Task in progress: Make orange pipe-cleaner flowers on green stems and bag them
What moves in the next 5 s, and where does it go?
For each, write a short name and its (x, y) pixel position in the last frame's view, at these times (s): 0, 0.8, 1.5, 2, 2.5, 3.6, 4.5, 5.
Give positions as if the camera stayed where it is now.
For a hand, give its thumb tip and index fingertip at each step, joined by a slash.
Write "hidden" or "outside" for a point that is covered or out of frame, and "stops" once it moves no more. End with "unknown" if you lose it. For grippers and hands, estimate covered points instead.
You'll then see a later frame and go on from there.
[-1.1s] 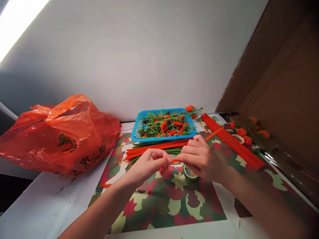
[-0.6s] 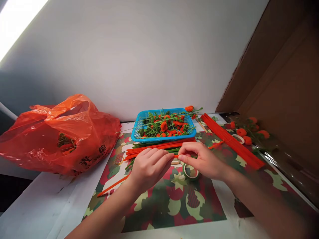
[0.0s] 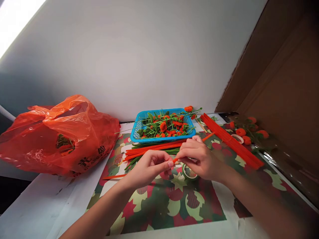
left hand: (176, 163)/(172, 171) (171, 164)/(175, 162) (167, 162)/(168, 166) (169, 166)/(170, 173) (171, 165)/(172, 171) (172, 164)/(170, 172) (166, 165)/(168, 170) (164, 164)/(165, 171)
right hand: (179, 156)/(179, 164) (178, 160)/(181, 166) (175, 162)/(179, 166) (175, 164)/(179, 169) (175, 162)/(178, 168) (178, 158)/(177, 166) (180, 161)/(178, 168) (180, 158)/(176, 163)

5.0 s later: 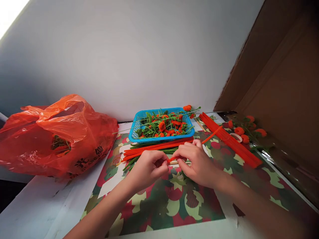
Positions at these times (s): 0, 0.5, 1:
left hand: (163, 164)/(164, 171) (170, 163)/(169, 171) (169, 164)/(168, 173)
right hand: (179, 158)/(175, 163) (177, 161)/(179, 168) (178, 162)/(176, 167)

